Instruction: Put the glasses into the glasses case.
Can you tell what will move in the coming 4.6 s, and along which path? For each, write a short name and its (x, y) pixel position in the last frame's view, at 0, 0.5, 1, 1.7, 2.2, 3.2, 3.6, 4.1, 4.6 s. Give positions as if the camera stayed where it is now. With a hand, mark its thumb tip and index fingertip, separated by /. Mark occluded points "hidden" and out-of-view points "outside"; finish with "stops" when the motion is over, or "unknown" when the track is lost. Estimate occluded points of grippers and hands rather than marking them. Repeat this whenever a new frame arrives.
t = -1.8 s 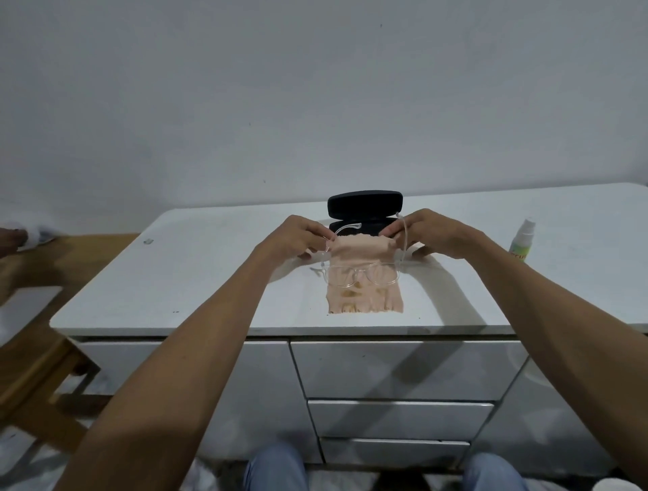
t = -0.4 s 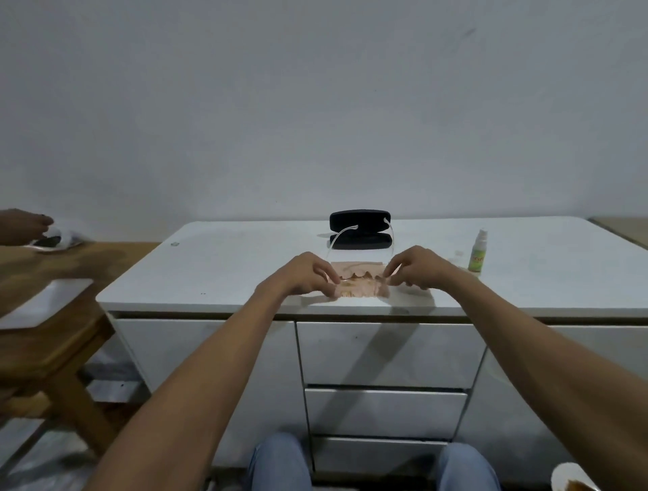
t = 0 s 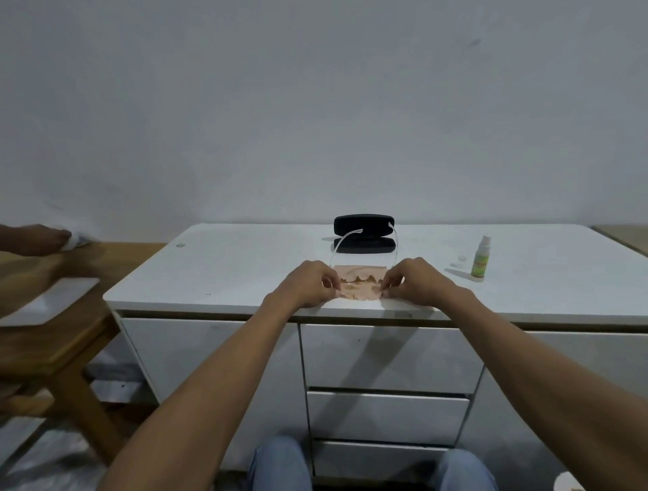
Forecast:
clear-framed glasses: (361, 279) (362, 272) (362, 272) (363, 272) (358, 271) (360, 270) (361, 260) (362, 229) (363, 239)
peach cleaning cloth: (360, 282) (361, 274) (362, 274) (362, 274) (357, 275) (359, 274) (360, 265) (361, 232) (361, 241)
left hand: (338, 292)/(338, 292) (334, 266)/(338, 268) (334, 256)/(329, 247) (338, 262)/(346, 258) (326, 271)/(335, 263) (348, 282)/(346, 261) (346, 267)/(348, 248) (352, 239)/(350, 221) (345, 240)/(343, 232)
right hand: (383, 293)/(381, 292) (391, 264)/(387, 268) (392, 253)/(399, 260) (394, 246)/(392, 242) (377, 253)/(369, 253) (372, 282)/(372, 262) (374, 268)/(373, 250) (376, 236)/(374, 222) (374, 239)/(372, 234)

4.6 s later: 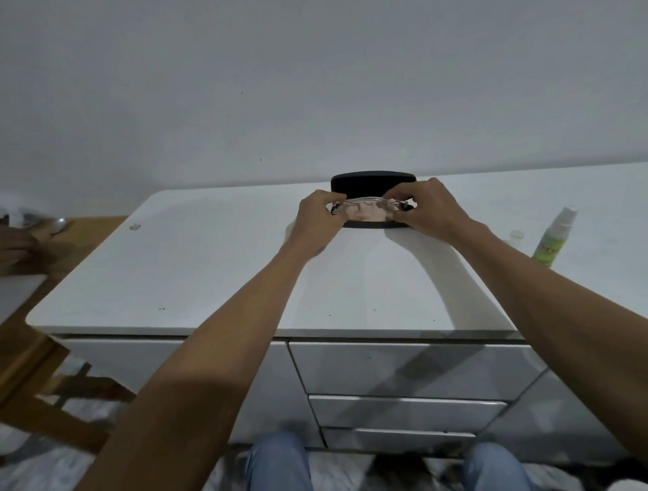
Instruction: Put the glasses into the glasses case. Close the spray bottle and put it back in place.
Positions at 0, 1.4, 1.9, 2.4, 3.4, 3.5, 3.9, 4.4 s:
black glasses case: (374, 198) (372, 205) (371, 212) (366, 207) (353, 177) (358, 176) stops
left hand: (347, 211)/(344, 198) (346, 187)/(345, 196) (347, 226)/(343, 205) (349, 222)/(340, 205) (339, 191)/(331, 167) (346, 189)/(335, 164) (454, 204)/(447, 182) (505, 250)/(531, 242)
right hand: (387, 211)/(384, 201) (396, 185)/(398, 191) (400, 216)/(401, 208) (388, 214)/(387, 192) (373, 184)/(372, 164) (379, 176)/(379, 155) (502, 131)/(510, 104) (536, 234)/(563, 212)

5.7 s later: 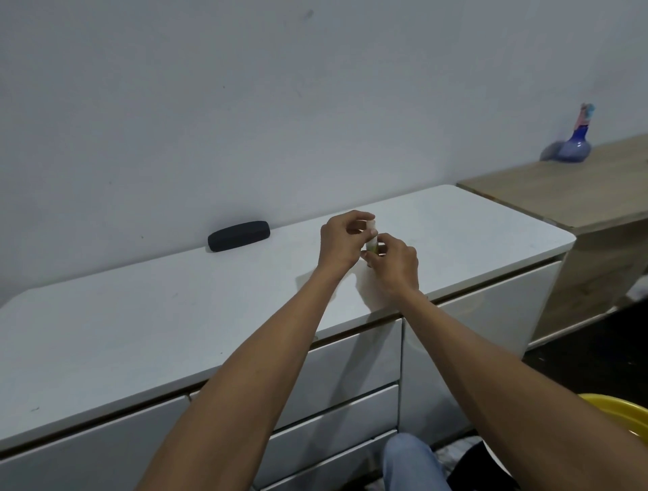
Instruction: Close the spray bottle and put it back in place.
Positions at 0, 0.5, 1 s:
small spray bottle with green label: (372, 244) (370, 243) (316, 223)
clear spray bottle cap: (371, 226) (370, 225) (314, 205)
left hand: (373, 233)/(372, 221) (297, 252)/(285, 245) (285, 255)/(260, 251)
right hand: (365, 250)/(369, 248) (362, 248)/(370, 244) (306, 227)/(313, 227)

